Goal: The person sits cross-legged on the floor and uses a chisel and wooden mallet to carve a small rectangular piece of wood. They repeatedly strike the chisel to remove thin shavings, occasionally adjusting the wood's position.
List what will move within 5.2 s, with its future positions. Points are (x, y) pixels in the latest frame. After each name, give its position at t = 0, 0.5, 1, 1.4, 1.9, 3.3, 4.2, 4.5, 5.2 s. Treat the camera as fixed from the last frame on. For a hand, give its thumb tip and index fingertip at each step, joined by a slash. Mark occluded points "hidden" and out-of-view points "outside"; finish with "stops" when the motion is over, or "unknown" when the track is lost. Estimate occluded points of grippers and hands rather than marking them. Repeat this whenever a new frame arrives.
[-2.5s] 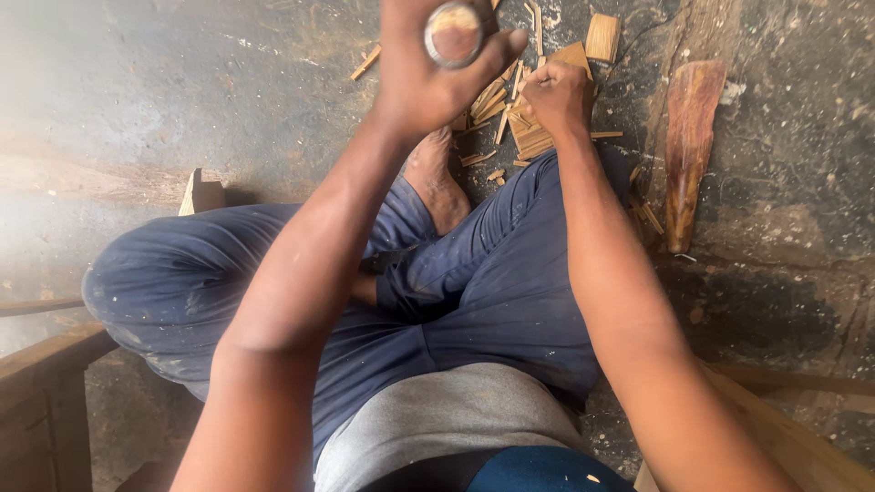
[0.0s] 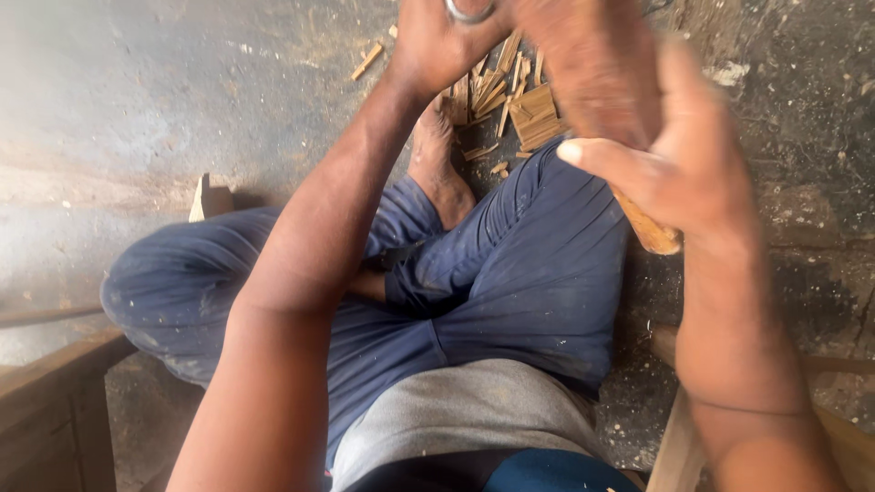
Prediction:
chisel with metal-ringed wooden handle: hidden (487, 16) outside (208, 98) (220, 104) (353, 129) (409, 137) (285, 99) (257, 107)
reddish wooden club mallet: (612, 102) (646, 102) (535, 218) (461, 236) stops
thin wooden strip: hidden hidden (458, 78) (448, 74) (505, 82) (473, 139) (455, 149) (659, 121) (641, 187)
right hand: (564, 147)/(601, 23) (596, 141)/(648, 79) (512, 214)/(550, 150) (471, 85)/(463, 77) (520, 79)/(522, 73) (482, 194)/(471, 152) (506, 155)/(499, 136) (653, 142)/(646, 143) (640, 183)/(659, 166)

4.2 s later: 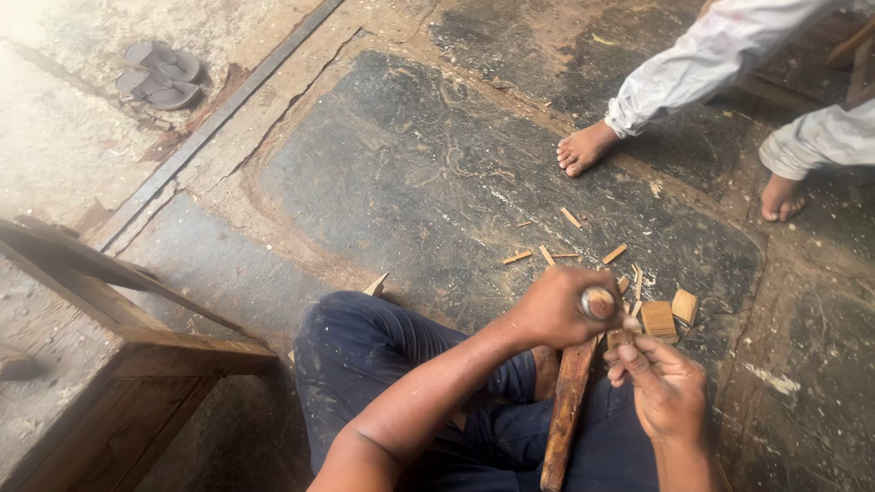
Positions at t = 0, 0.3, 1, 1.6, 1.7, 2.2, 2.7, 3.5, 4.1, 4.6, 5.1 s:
chisel with metal-ringed wooden handle: (596, 303) (531, 251) (546, 248) (613, 263) (615, 259) (551, 262) (546, 265) (614, 259) (624, 256) (620, 252) (559, 286)
thin wooden strip: (630, 323) (747, 383) (712, 445) (688, 487) stops
thin wooden peg strip: hidden hidden hidden (584, 366) (578, 362) (536, 293) (535, 292) (560, 297) hidden hidden hidden
left hand: (631, 327)/(615, 308) (576, 254)/(552, 257) (602, 250)/(568, 253) (654, 273)/(625, 271) (658, 269)/(630, 269) (594, 253)/(572, 257) (589, 260)/(563, 263) (660, 266)/(636, 267) (661, 270)/(640, 267) (654, 265)/(636, 260) (580, 242)/(569, 238)
right hand: (631, 351)/(625, 337) (736, 402)/(727, 402) (711, 442)/(729, 434) (579, 370)/(585, 357) (571, 364)/(575, 352) (535, 299)/(534, 291) (543, 307)/(534, 285) (565, 301)/(577, 265) (586, 295)/(592, 277) (617, 238)/(608, 236) (563, 213)/(565, 232)

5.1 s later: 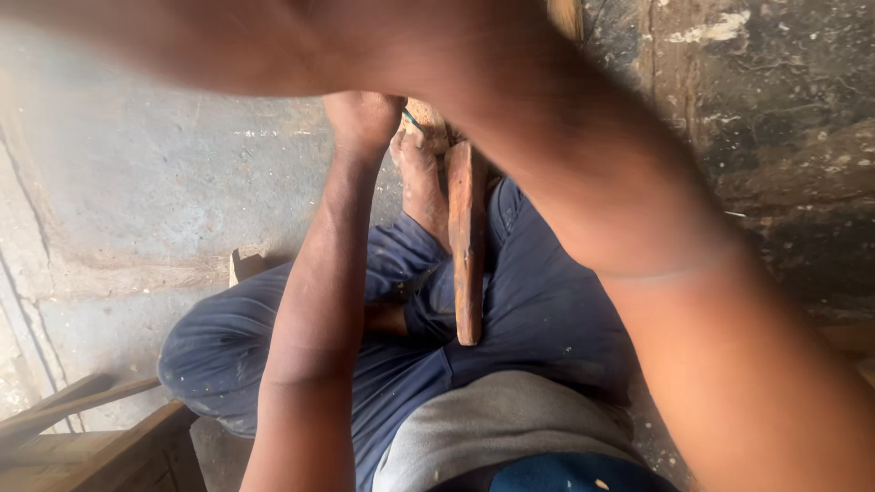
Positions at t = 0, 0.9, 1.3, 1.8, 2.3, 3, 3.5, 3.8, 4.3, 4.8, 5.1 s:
chisel with metal-ringed wooden handle: (406, 113) hidden hidden (334, 68) (235, 193) (277, 132) (355, 67) (378, 79) (301, 128) (212, 185) (170, 242)
thin wooden peg strip: hidden hidden hidden hidden (428, 115) (442, 108) (444, 115) (453, 110) (468, 103) (484, 95) (476, 71)
left hand: (384, 42)/(371, 46) (376, 53)/(366, 51) (386, 66)/(375, 66) (376, 46)/(368, 44) (237, 148)/(222, 169) (340, 102)/(314, 118) (400, 56)/(376, 74) (414, 73)/(382, 80) (404, 76)/(389, 72) (254, 142)/(255, 157) (171, 215)/(189, 218)
right hand: (225, 95)/(277, 101) (246, 73)/(336, 88) (256, 68)/(338, 87) (396, 4)/(392, 4) (422, 127)/(422, 112) (442, 114)/(429, 98) (447, 111)/(449, 99) (454, 84)/(464, 88) (352, 119)/(354, 108) (484, 87)/(486, 77) (475, 94)/(479, 94)

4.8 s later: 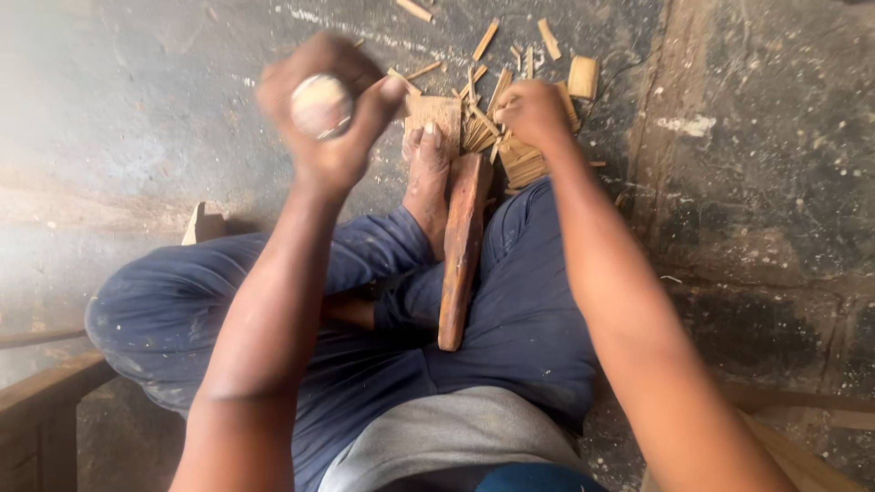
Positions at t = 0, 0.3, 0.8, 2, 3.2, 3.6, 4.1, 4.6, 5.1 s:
chisel with metal-ringed wooden handle: (323, 105) (237, 154) (241, 164) (324, 149) (424, 66) (453, 81) (421, 57) (424, 60) (288, 89)
thin wooden peg strip: (500, 120) (495, 98) (508, 135) hidden hidden hidden hidden hidden hidden
left hand: (394, 77)/(375, 93) (260, 124)/(261, 136) (257, 127)/(252, 148) (388, 117)/(366, 128) (467, 52)/(437, 70) (482, 86)/(459, 80) (460, 48)/(437, 62) (459, 71)/(440, 65) (349, 54)/(335, 71)
right hand: (503, 113)/(506, 105) (489, 117)/(491, 118) (506, 148)/(512, 138) (444, 154)/(433, 144) (443, 127)/(459, 123) (457, 130)/(461, 121) (487, 68)/(486, 59) (364, 65)/(350, 46) (506, 80)/(485, 72)

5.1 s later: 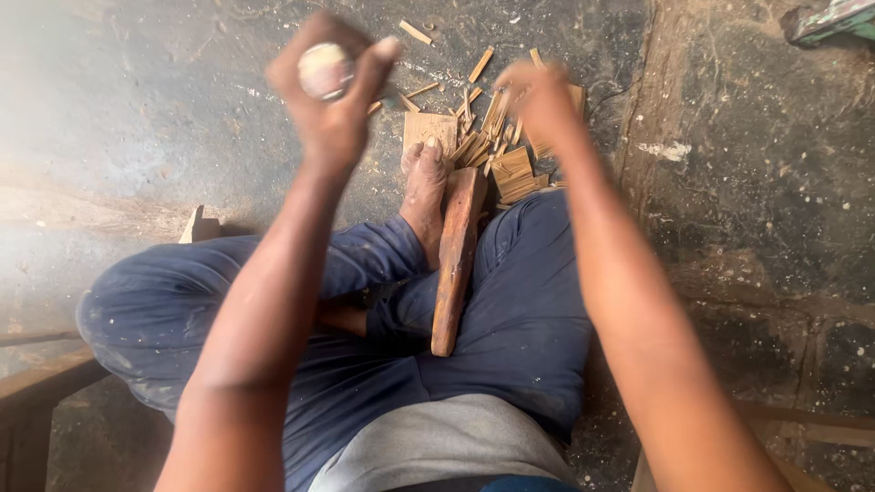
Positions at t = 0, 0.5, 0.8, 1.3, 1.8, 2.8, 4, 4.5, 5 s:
chisel with metal-ringed wooden handle: (325, 72) (219, 149) (211, 149) (192, 157) (200, 154) (215, 162) (484, 60) (481, 80) (463, 79)
thin wooden peg strip: hidden (473, 109) (471, 131) (469, 119) (458, 138) (449, 142) hidden hidden hidden
left hand: (388, 44)/(371, 61) (195, 109)/(197, 123) (182, 107)/(180, 125) (162, 112)/(160, 131) (178, 109)/(174, 129) (194, 116)/(187, 134) (536, 53)/(506, 63) (524, 79)/(511, 66) (494, 85)/(484, 55)
right hand: (513, 93)/(495, 84) (480, 135)/(478, 129) (474, 140)/(475, 121) (467, 136)/(466, 117) (448, 145)/(448, 136) (444, 147)/(440, 138) (516, 107)/(522, 70) unknown

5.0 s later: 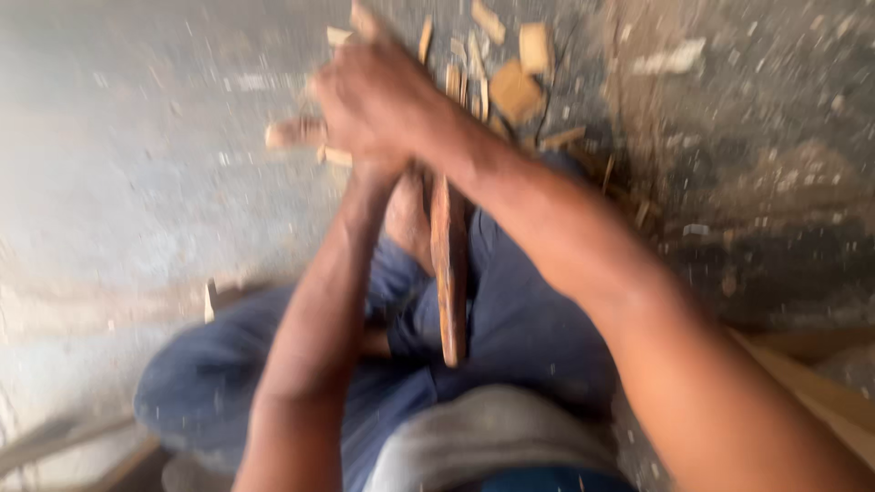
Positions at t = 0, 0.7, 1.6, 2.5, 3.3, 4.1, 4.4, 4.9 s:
chisel with metal-ringed wooden handle: (353, 102) (324, 113) (169, 300) (178, 303) (246, 258) (240, 262) (252, 263) (244, 270)
thin wooden peg strip: hidden hidden (473, 110) (458, 101) (310, 221) (302, 234) (294, 240) (299, 254)
left hand: (411, 80)/(390, 52) (360, 85)/(353, 95) (131, 269)/(145, 284) (143, 265)/(160, 283) (268, 243)/(253, 232) (271, 242)/(261, 230) (283, 248)/(269, 234) (275, 247)/(273, 250)
right hand: (296, 116)/(354, 116) (403, 38)/(397, 39) (472, 123)/(469, 87) (464, 125)/(453, 106) (349, 221)/(325, 208) (325, 243)/(324, 231) (317, 253)/(312, 225) (315, 272)/(317, 256)

